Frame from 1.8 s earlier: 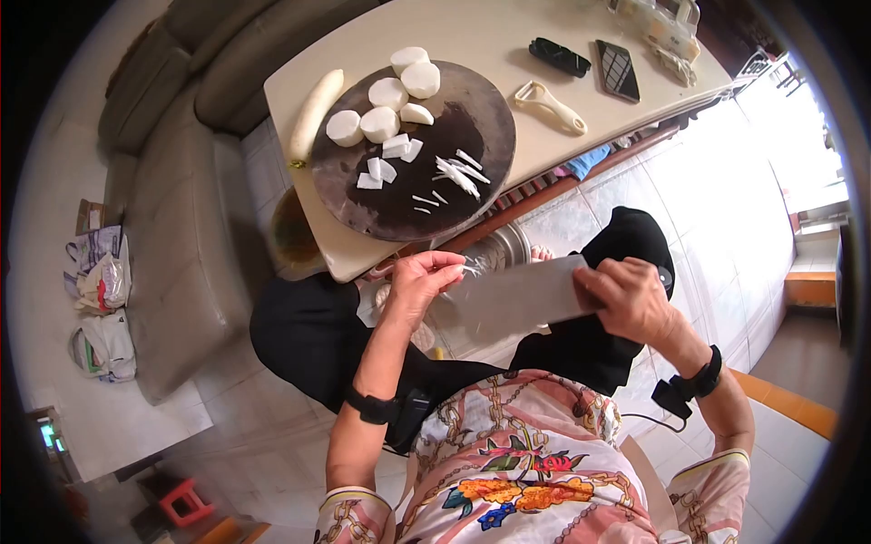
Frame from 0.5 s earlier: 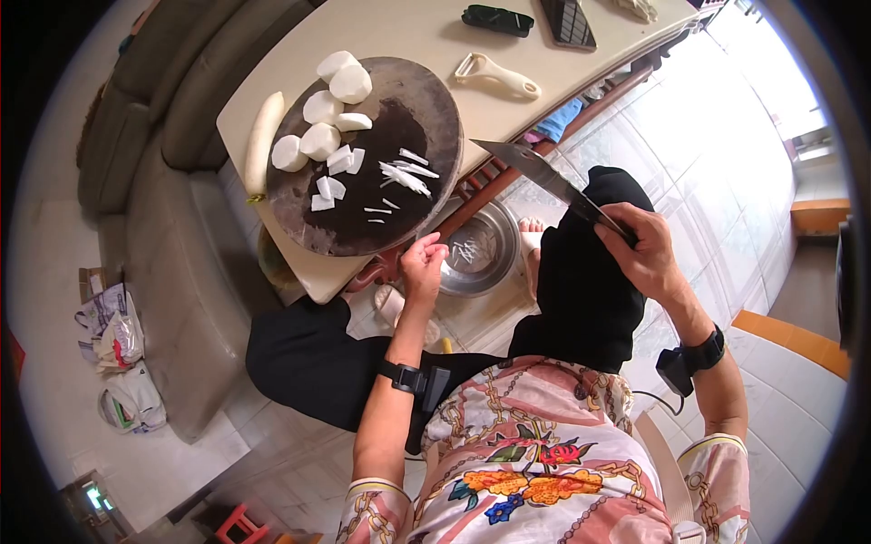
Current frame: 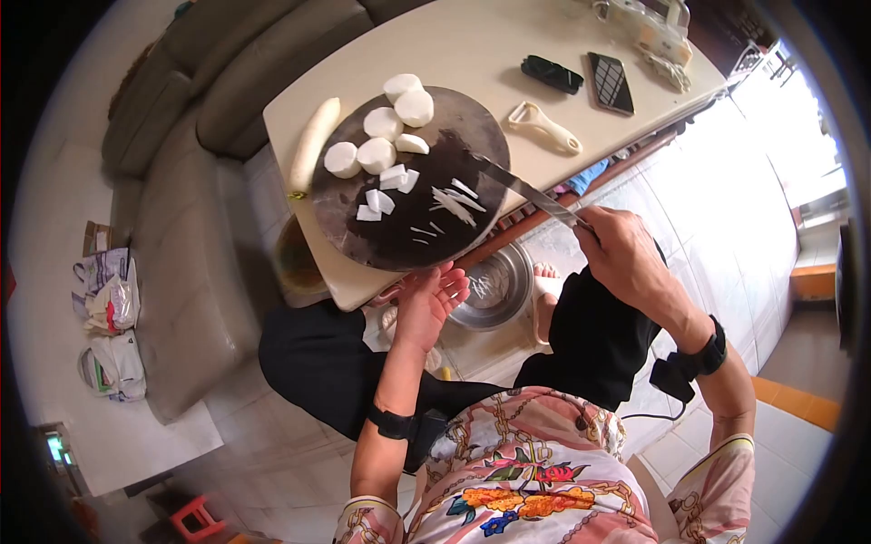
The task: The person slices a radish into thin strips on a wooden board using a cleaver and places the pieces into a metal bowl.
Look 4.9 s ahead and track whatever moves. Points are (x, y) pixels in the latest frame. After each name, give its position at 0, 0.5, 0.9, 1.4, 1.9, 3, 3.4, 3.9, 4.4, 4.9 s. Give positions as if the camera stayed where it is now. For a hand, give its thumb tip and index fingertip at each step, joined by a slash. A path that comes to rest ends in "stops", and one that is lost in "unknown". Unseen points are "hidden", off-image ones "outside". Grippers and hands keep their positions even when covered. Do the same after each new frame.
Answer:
steel cleaver with black handle: (531, 194) (470, 222) (474, 277) (498, 179) (509, 278) (574, 206) (601, 195) (594, 200) (611, 190) (625, 199)
bunch of thin radish strips: (456, 205) (443, 220) (444, 281) (468, 276) (472, 274) (483, 294) stops
left hand: (437, 271)/(449, 263) (410, 268)/(439, 256) (408, 268)/(436, 253) (433, 265)/(455, 254) (436, 262)/(458, 253) (469, 281)/(460, 265) (459, 285)/(448, 269) (451, 276)/(446, 267) (465, 260)/(475, 265) (478, 262)/(478, 254)
right hand: (584, 231)/(592, 234) (527, 242)/(537, 246) (543, 276)/(532, 270) (553, 202)/(556, 196) (562, 287)/(557, 283) (607, 237)/(604, 253) (620, 230)/(617, 245) (616, 238)/(610, 247) (624, 230)/(620, 242) (633, 238)/(627, 245)

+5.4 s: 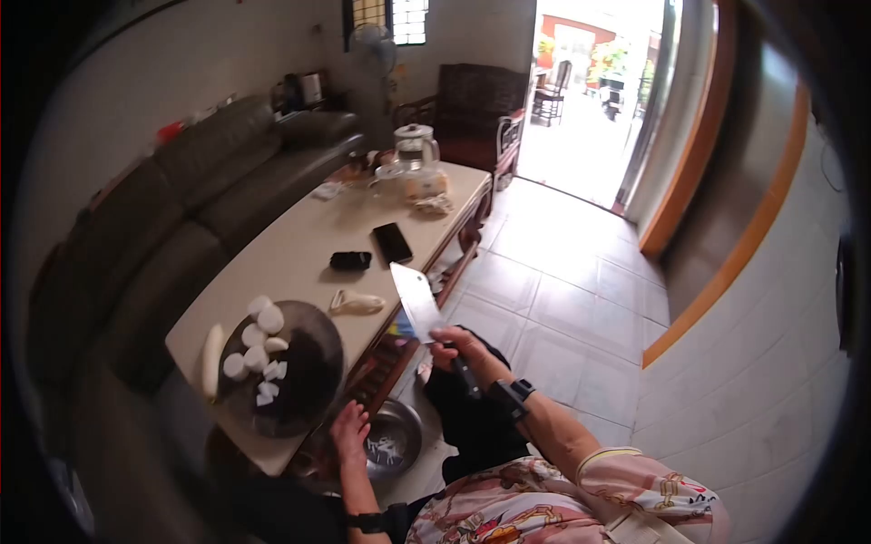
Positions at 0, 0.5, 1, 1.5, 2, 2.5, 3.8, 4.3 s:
steel cleaver with black handle: (425, 316) (432, 307) (417, 326) (355, 344) (294, 287) (313, 288) (320, 297) (320, 298)
rectangular white radish slice: hidden hidden hidden hidden hidden (281, 368) (316, 383) (306, 377)
left hand: (355, 406)/(354, 401) (352, 405)/(352, 401) (355, 409)/(355, 404) (328, 412)/(329, 403) (268, 381)/(266, 371) (280, 372)/(272, 358) (318, 386)/(311, 376) (310, 375)/(305, 369)
right hand: (435, 332)/(436, 340) (441, 328)/(442, 337) (433, 348)/(430, 357) (382, 368)/(384, 371) (311, 308)/(306, 309) (324, 303)/(326, 312) (329, 313)/(335, 323) unknown

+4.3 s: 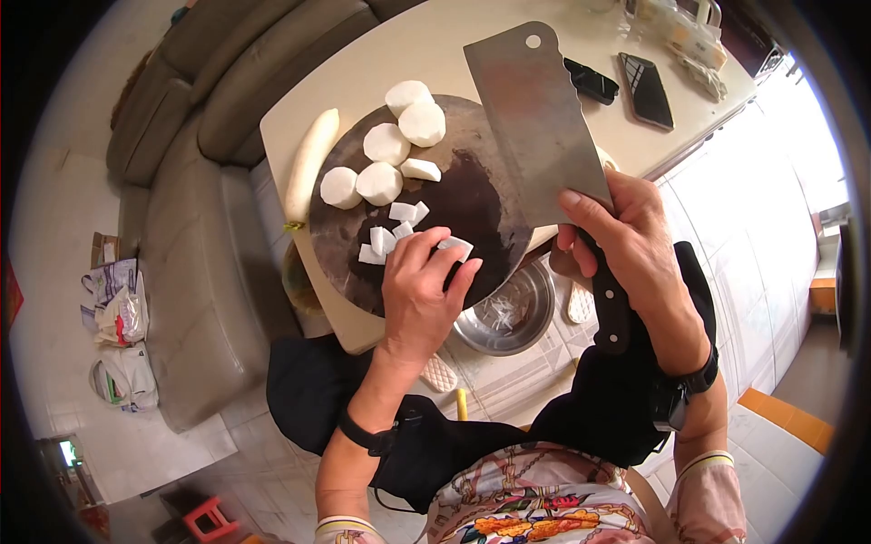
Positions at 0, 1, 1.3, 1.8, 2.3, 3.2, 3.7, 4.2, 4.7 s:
rectangular white radish slice: (403, 212) (425, 210) (432, 210) (463, 232) stops
rectangular white radish slice: (403, 231) hidden hidden hidden hidden (425, 245) (447, 266) stops
left hand: (464, 258)/(460, 245) (423, 232)/(434, 211) (423, 216)/(432, 200) (454, 244)/(456, 217) (471, 239)/(458, 205) (409, 234)/(401, 210) (436, 261)/(432, 256) (442, 253)/(433, 252) (415, 220)/(406, 204)

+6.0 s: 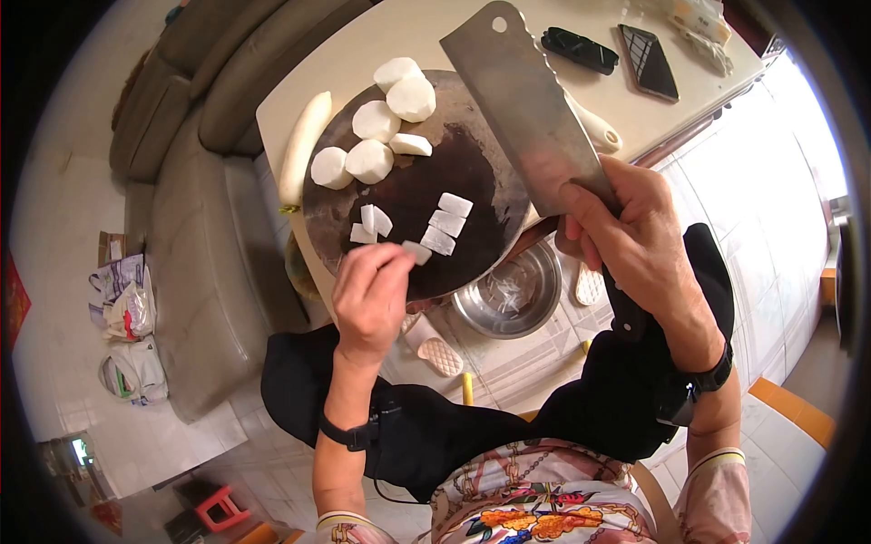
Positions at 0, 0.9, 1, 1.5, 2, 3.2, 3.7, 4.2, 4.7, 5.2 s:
steel cleaver with black handle: (538, 136) (502, 165) (482, 178) (481, 222) (464, 209) (473, 221) (460, 212) (442, 208) (455, 217) (461, 219)
left hand: (400, 266)/(405, 253) (438, 248)/(444, 216) (447, 237)/(447, 209) (455, 242)/(457, 217) stops
right hand: (573, 195)/(566, 205) (561, 229)/(555, 215) (556, 239)/(540, 208) (576, 281)/(550, 239) (553, 264)/(546, 247) (562, 280)/(557, 266) (541, 268)/(544, 256) (519, 257)/(519, 246) (536, 275)/(536, 262) (543, 277)/(543, 265)

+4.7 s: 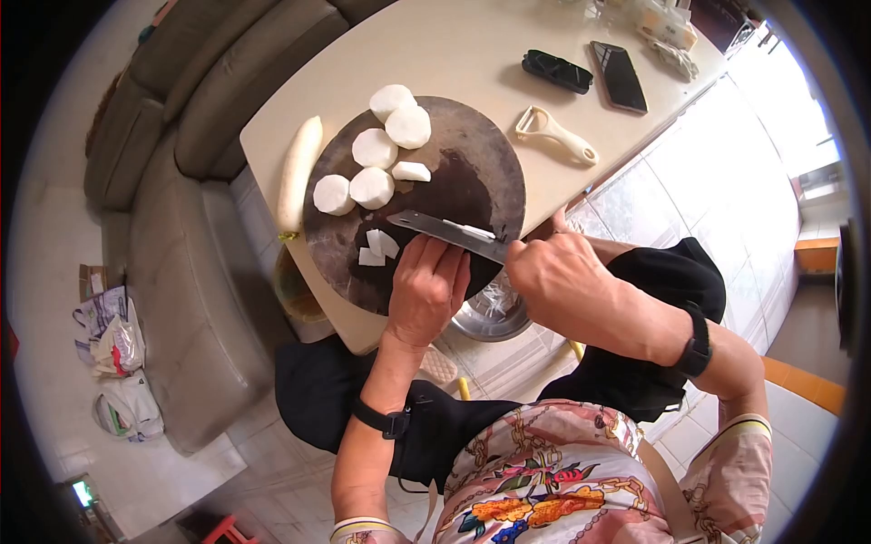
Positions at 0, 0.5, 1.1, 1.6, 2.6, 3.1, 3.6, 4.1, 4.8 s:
left hand: (462, 259)/(462, 241) (461, 260)/(462, 241) (461, 259)/(461, 238) (462, 260)/(464, 238) (458, 261)/(460, 240) (460, 260)/(459, 240) (458, 262)/(457, 244) (458, 262)/(457, 251) (457, 267)/(454, 257)
right hand: (537, 285)/(536, 274) (543, 286)/(543, 276) (544, 281)/(545, 276) (524, 265)/(524, 256) (553, 286)/(550, 274) (540, 269)/(541, 262) (544, 294)/(544, 290) (540, 296)/(542, 287) (527, 299)/(526, 288)

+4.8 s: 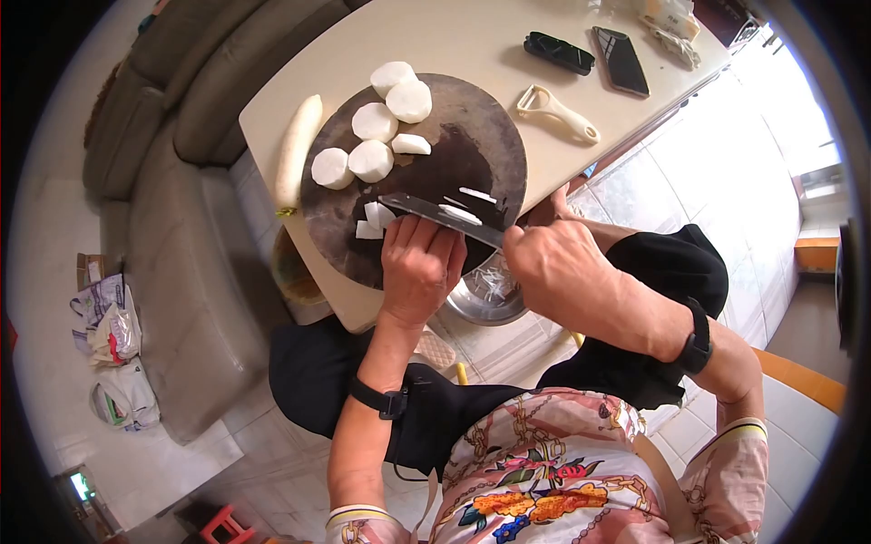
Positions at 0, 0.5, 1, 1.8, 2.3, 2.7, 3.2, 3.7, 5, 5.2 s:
steel cleaver with black handle: (455, 223) (436, 211) (428, 213) (448, 228) (434, 215) (430, 223) (438, 228) (448, 229) (442, 209) (445, 233)
right hand: (529, 270)/(528, 259) (506, 257)/(507, 246) (503, 258)/(503, 248) (522, 275)/(525, 266) (502, 260)/(505, 253) (498, 269)/(499, 262) (511, 274)/(512, 268) (532, 276)/(531, 272) (514, 261)/(518, 259) (523, 281)/(523, 272)

